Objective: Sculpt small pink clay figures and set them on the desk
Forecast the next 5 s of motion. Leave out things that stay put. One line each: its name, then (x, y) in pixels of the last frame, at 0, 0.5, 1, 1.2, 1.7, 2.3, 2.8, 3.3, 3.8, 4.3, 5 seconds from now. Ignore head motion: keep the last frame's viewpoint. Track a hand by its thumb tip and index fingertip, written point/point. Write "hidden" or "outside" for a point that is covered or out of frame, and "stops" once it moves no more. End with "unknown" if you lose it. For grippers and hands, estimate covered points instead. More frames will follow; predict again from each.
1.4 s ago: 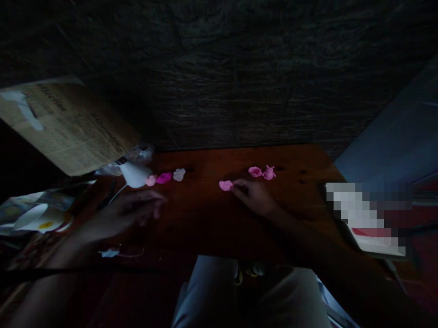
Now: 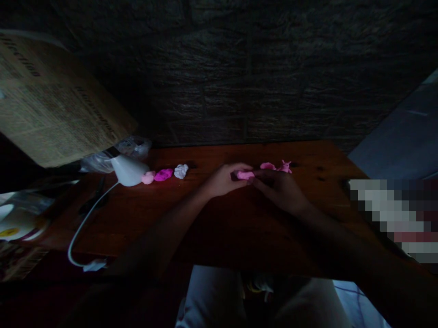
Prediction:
pink clay lump: (245, 175) (244, 179) (245, 180) (244, 180) (238, 168) (221, 177) (210, 176) stops
left hand: (249, 182)/(253, 173) (245, 183)/(245, 185) (247, 184)/(253, 179) (248, 184)/(257, 179) (252, 174)/(250, 172) (231, 170)/(225, 176) (255, 182)/(258, 171) (254, 177)/(258, 174) (255, 180)/(259, 177) (254, 173)/(256, 178) (253, 180)/(250, 182)
right hand: (251, 179)/(246, 179) (251, 182)/(252, 188) (254, 183)/(251, 187) (254, 182)/(254, 190) (250, 172)/(251, 178) (254, 171)/(252, 170) (252, 173)/(250, 177) (250, 174)/(251, 180) (248, 179)/(252, 183) (253, 171)/(258, 184) (249, 180)/(251, 180)

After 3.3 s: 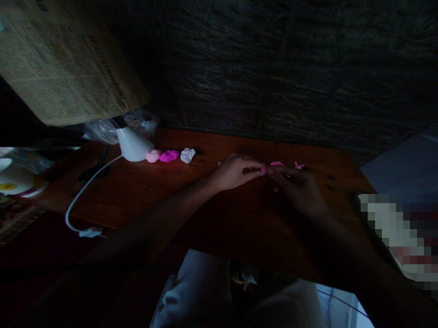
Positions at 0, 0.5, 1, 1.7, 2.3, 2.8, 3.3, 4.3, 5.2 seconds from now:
left hand: (264, 174)/(268, 172) (263, 176)/(268, 174) (265, 170)/(265, 174) (262, 177)/(257, 178) (264, 175)/(262, 176) (261, 177)/(262, 177) (263, 178)/(266, 177) (260, 175)/(262, 174) (333, 162)/(323, 191)

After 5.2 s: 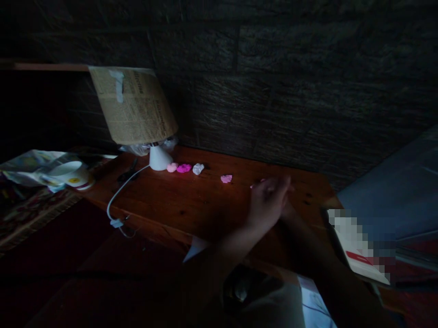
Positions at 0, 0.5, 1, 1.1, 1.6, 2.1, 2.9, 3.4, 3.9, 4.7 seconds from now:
left hand: (286, 179)/(285, 197) (261, 179)/(263, 181) (262, 179)/(268, 180) (262, 179)/(269, 181) (262, 180)/(262, 182) (262, 179)/(263, 184) (263, 180)/(271, 181) (263, 179)/(265, 180) (263, 179)/(263, 182) (262, 179)/(261, 183)

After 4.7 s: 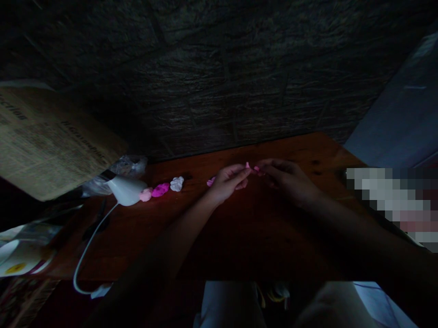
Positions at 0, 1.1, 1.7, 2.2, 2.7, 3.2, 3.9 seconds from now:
small pink clay piece: (247, 165) (254, 172) (252, 172) (251, 173) (252, 173) (252, 172) (248, 167)
left hand: (253, 169)/(255, 174) (255, 171)/(256, 182) (252, 168)/(255, 179) (253, 173)/(252, 183) (253, 173)/(254, 182) (254, 169)/(252, 180) (248, 167)/(249, 168)
right hand: (254, 166)/(253, 169) (251, 172)/(247, 175) (249, 174)/(244, 176) (248, 176)/(247, 181) (253, 176)/(251, 182) (250, 175)/(250, 181) (248, 188)/(243, 189)

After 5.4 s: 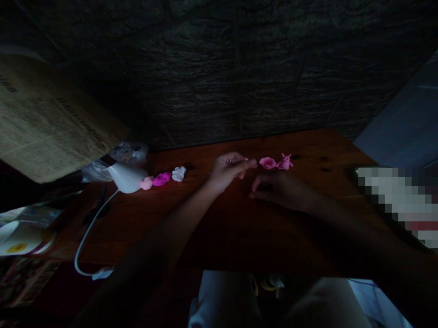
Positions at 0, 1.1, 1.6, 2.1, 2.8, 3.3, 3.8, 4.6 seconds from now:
small pink clay piece: hidden (253, 168) (257, 168) (260, 167) (259, 165) stops
left hand: (257, 160)/(247, 165) (257, 157)/(256, 178) (261, 163)/(260, 176) (262, 166)/(260, 174) (263, 165)/(263, 172) (261, 170)/(260, 164) (260, 167)/(260, 165) (259, 166)/(258, 163)
right hand: (249, 197)/(253, 196) (256, 171)/(250, 170) (258, 166)/(256, 169) (257, 169)/(251, 168) (257, 167)/(256, 171) (258, 165)/(257, 169) (257, 165)/(256, 170) (257, 165)/(253, 167)

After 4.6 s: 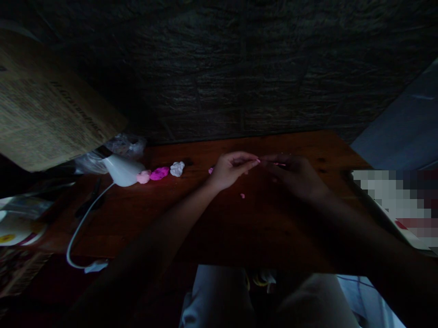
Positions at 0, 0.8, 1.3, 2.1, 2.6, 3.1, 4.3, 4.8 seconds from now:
left hand: (259, 164)/(258, 161) (248, 153)/(252, 151) (249, 152)/(252, 153) (258, 159)/(262, 156) (260, 160)/(260, 161) (264, 164)/(267, 163) (263, 164)/(267, 163) (259, 157)/(260, 164)
right hand: (258, 163)/(253, 165) (256, 168)/(252, 167) (256, 168)/(253, 172) (259, 164)/(259, 162) (258, 167)/(258, 154) (256, 169)/(259, 154) (256, 173)/(256, 154) (258, 168)/(256, 154)

